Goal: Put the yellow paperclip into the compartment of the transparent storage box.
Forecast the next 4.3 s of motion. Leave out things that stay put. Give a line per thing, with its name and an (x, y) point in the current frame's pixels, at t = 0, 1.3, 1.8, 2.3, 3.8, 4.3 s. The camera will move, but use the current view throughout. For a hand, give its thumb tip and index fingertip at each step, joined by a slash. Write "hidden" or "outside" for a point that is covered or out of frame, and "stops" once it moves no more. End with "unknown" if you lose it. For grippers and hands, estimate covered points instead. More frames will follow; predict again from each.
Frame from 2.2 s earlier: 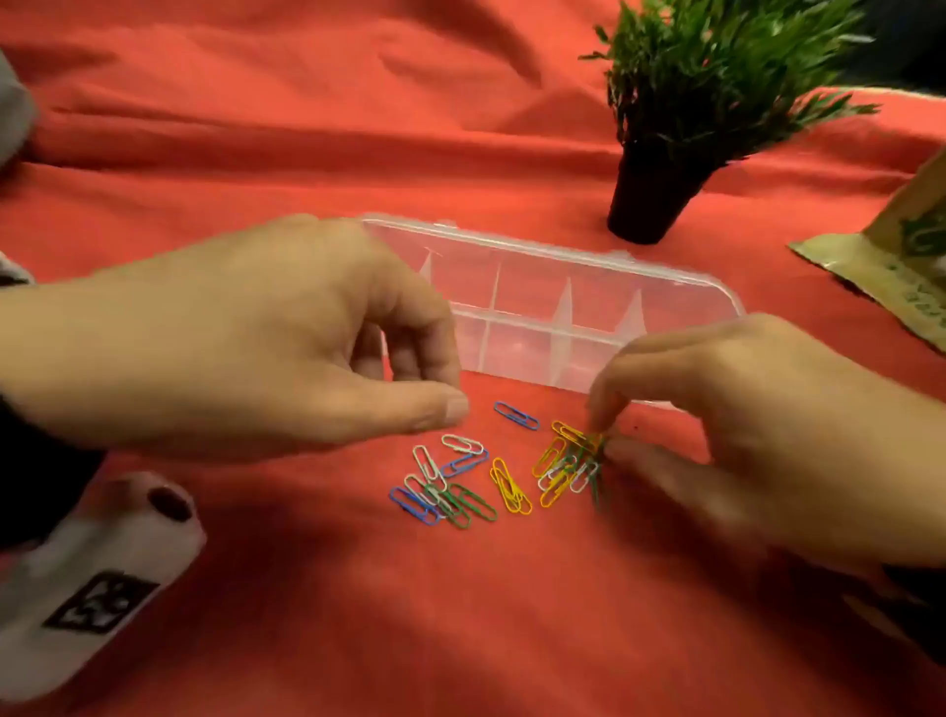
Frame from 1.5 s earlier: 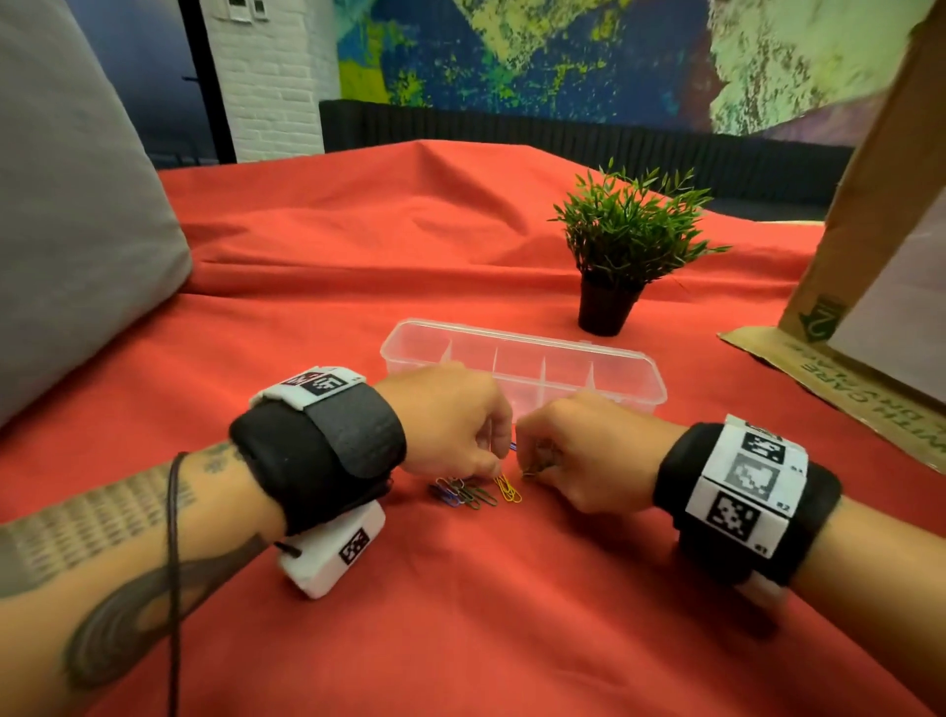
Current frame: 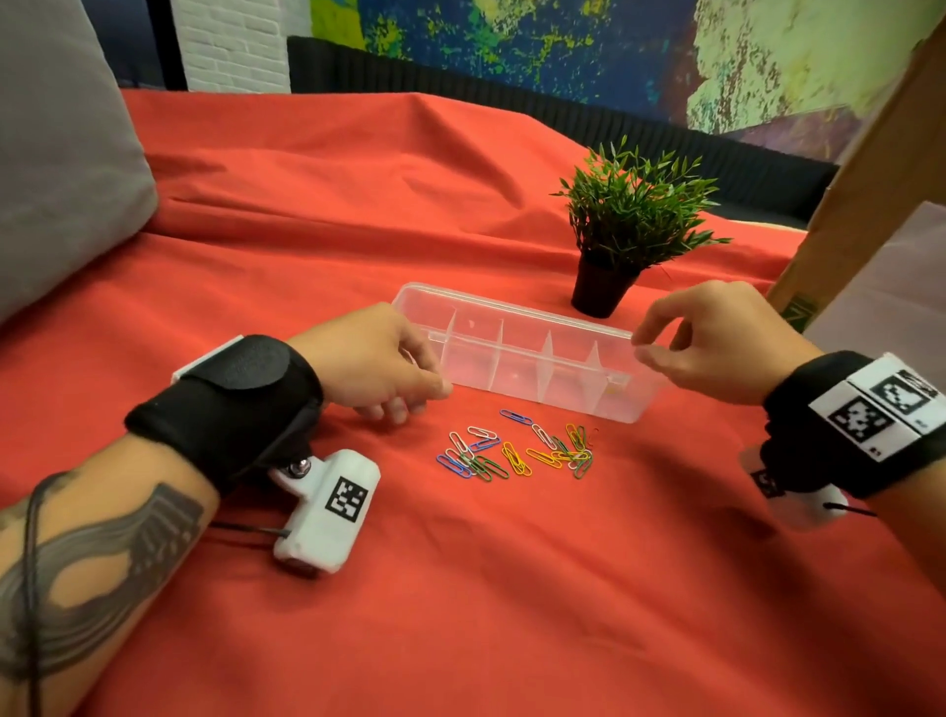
yellow paperclip: (511, 454) hidden (637, 344) hidden hidden hidden
yellow paperclip: (563, 457) (563, 457) (563, 457) (563, 457) (621, 373) (613, 380)
right hand: (643, 354)/(636, 352) (528, 441)/(505, 441) (645, 333)/(631, 338) (633, 324)/(625, 333) (622, 351)/(621, 365) (620, 317)/(609, 316)

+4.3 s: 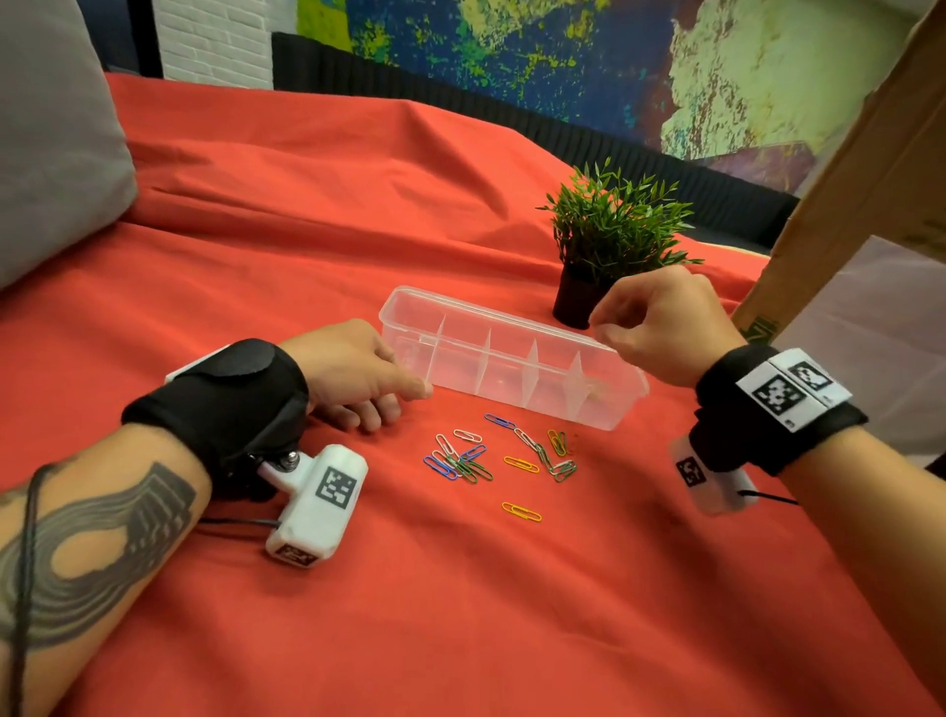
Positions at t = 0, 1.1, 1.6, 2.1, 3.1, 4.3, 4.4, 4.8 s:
yellow paperclip: (556, 441) (554, 408) (612, 360) hidden hidden hidden hidden hidden
right hand: (602, 330)/(593, 329) (574, 418)/(550, 409) (623, 363)/(612, 365) (582, 394)/(568, 403) (528, 462)/(498, 468) (529, 497)/(500, 493) (533, 510)/(493, 509) (531, 516)/(506, 511)

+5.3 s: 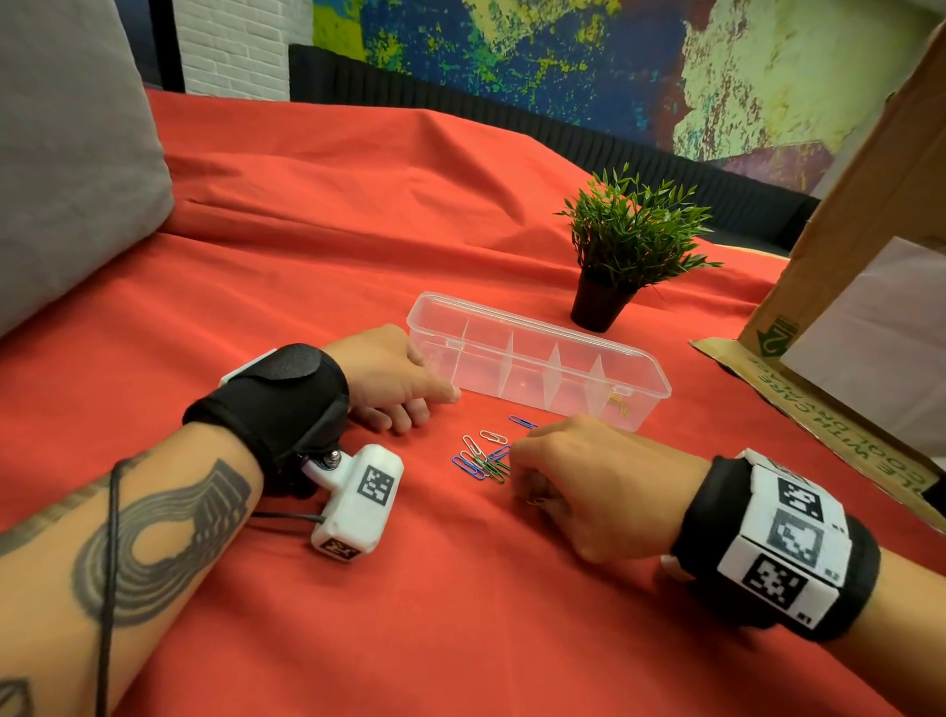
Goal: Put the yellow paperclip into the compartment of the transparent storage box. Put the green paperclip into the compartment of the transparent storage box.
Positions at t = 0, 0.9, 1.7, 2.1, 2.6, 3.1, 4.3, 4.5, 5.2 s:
yellow paperclip: (535, 501) (640, 344) hidden hidden hidden hidden hidden hidden hidden
blue paperclip: (523, 423) (523, 423) (523, 423) (549, 387) (576, 347) (567, 389) stops
blue paperclip: (498, 454) (498, 454) (498, 454) (498, 454) (498, 454) (498, 454) (506, 458) (507, 459) (559, 390)
right hand: (561, 504)/(528, 503) (648, 343)/(648, 332) (526, 441)/(506, 429) (530, 432)/(502, 430) (583, 336)/(580, 335) (576, 333)/(558, 332) (535, 452)/(504, 451) (528, 445)/(499, 453) (505, 460)/(490, 454)

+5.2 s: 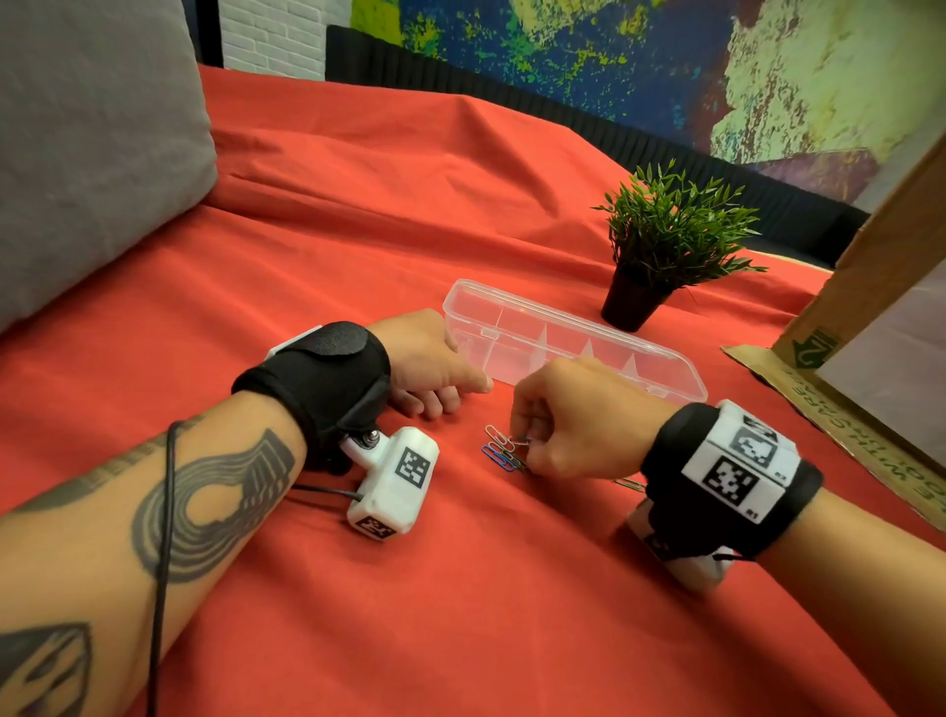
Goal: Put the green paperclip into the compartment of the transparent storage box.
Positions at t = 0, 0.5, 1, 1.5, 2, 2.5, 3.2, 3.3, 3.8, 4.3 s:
blue paperclip: (591, 386) (625, 347) hidden hidden hidden hidden hidden hidden hidden hidden
blue paperclips: (500, 457) (500, 457) (500, 457) (485, 434) (578, 373) (622, 345) (602, 388) stops
green paperclip: (604, 441) (604, 441) (604, 441) (604, 441) (604, 441) (604, 441) (604, 441) (604, 441) (610, 449) (616, 457)
right hand: (537, 452)/(521, 444) (640, 347)/(624, 345) (516, 458)/(504, 455) (504, 438)/(488, 443) (580, 390)/(585, 389) (630, 355)/(625, 351) (637, 417)/(637, 424) (633, 449)/(623, 448) (633, 463)/(598, 456) (621, 460)/(635, 459)

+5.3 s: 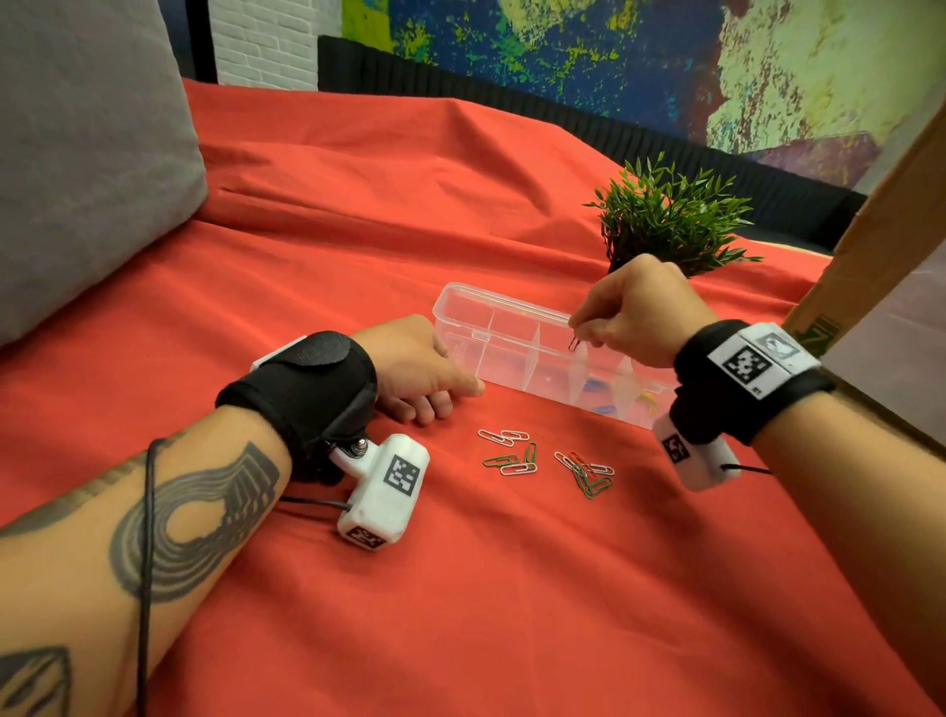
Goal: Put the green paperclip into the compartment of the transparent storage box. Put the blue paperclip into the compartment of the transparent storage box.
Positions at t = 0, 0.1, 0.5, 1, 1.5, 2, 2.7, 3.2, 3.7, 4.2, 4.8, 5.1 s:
green paperclip: (575, 340) (559, 379) (559, 379) (559, 379) (559, 379) (559, 379) (559, 379) (559, 379) (559, 379) hidden hidden hidden
green paperclips: (582, 482) (582, 482) (582, 482) (578, 477) (567, 318) (538, 374) (538, 374) (538, 374) (538, 374) hidden hidden hidden
green paperclip: (600, 486) (600, 486) (600, 486) (600, 486) (600, 486) (600, 486) hidden hidden (583, 339) hidden hidden hidden
green paperclip: (529, 454) (529, 454) (529, 454) (529, 454) (529, 454) (529, 454) (529, 454) (529, 454) (529, 454) (529, 454) (524, 455) (560, 393)
right hand: (585, 329)/(573, 328) (583, 325)/(567, 324) (600, 459)/(588, 455) (589, 476)/(563, 469) (575, 329)/(566, 327) (578, 349)/(574, 358) (616, 488)/(590, 485) (611, 479)/(590, 480) (583, 326)/(571, 326) (554, 367)/(540, 371) (552, 454)/(521, 461) (575, 395)/(551, 401)

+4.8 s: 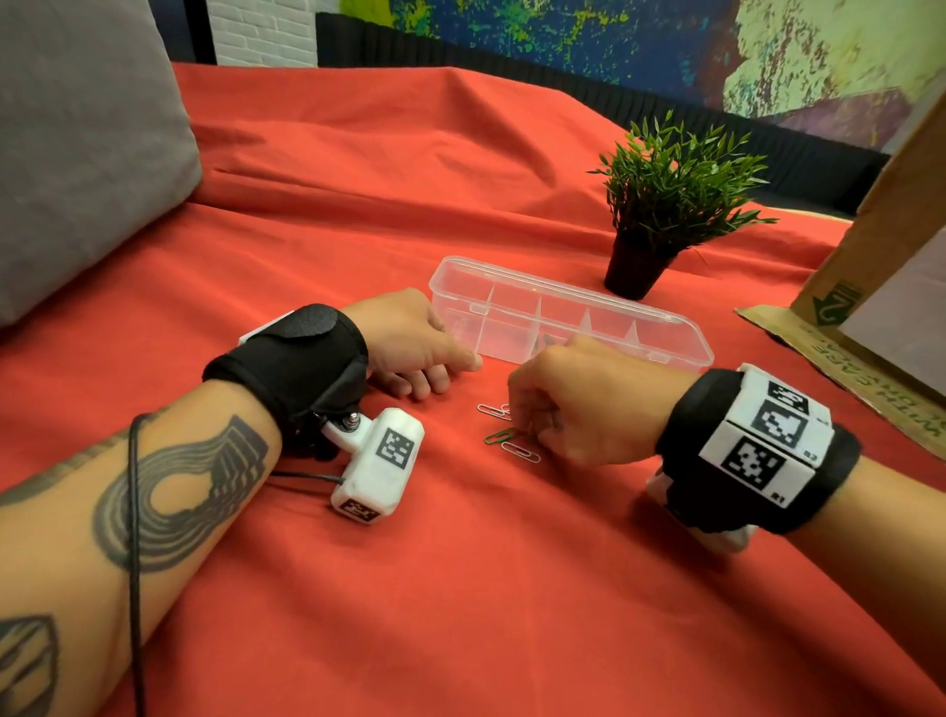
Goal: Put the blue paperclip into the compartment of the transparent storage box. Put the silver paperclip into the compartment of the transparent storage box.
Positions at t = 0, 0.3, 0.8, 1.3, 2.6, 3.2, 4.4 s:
green paperclip: (525, 429) (561, 365) hidden hidden hidden hidden hidden
silver-white paperclip: (494, 411) (494, 411) (494, 411) (494, 411) (494, 411) (494, 411) (509, 387)
right hand: (551, 426)/(521, 434) (575, 365)/(550, 372) (598, 262)/(580, 259) (510, 421)/(478, 423) (583, 289)/(569, 295) (534, 444)/(509, 428) (511, 391)/(513, 396)

